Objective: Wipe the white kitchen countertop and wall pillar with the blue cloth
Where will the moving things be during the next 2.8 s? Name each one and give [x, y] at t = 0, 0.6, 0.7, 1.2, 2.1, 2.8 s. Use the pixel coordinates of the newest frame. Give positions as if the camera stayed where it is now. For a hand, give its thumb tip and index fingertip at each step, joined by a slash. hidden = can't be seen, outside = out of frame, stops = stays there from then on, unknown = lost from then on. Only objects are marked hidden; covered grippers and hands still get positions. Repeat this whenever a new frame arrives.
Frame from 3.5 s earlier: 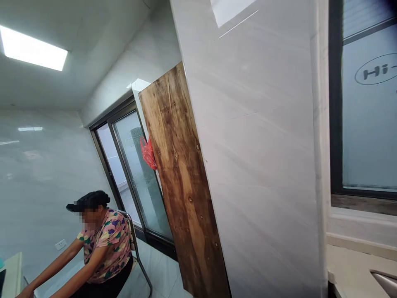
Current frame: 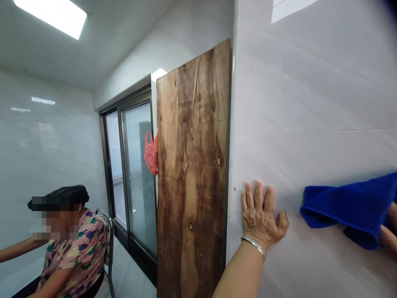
blue cloth: hidden [340, 127] [365, 140] outside hidden [280, 154]
left hand: [280, 216]/[267, 189] [279, 215]/[267, 190] [277, 213]/[268, 189] [237, 223]/[220, 208] [237, 226]/[224, 211] [234, 227]/[225, 211]

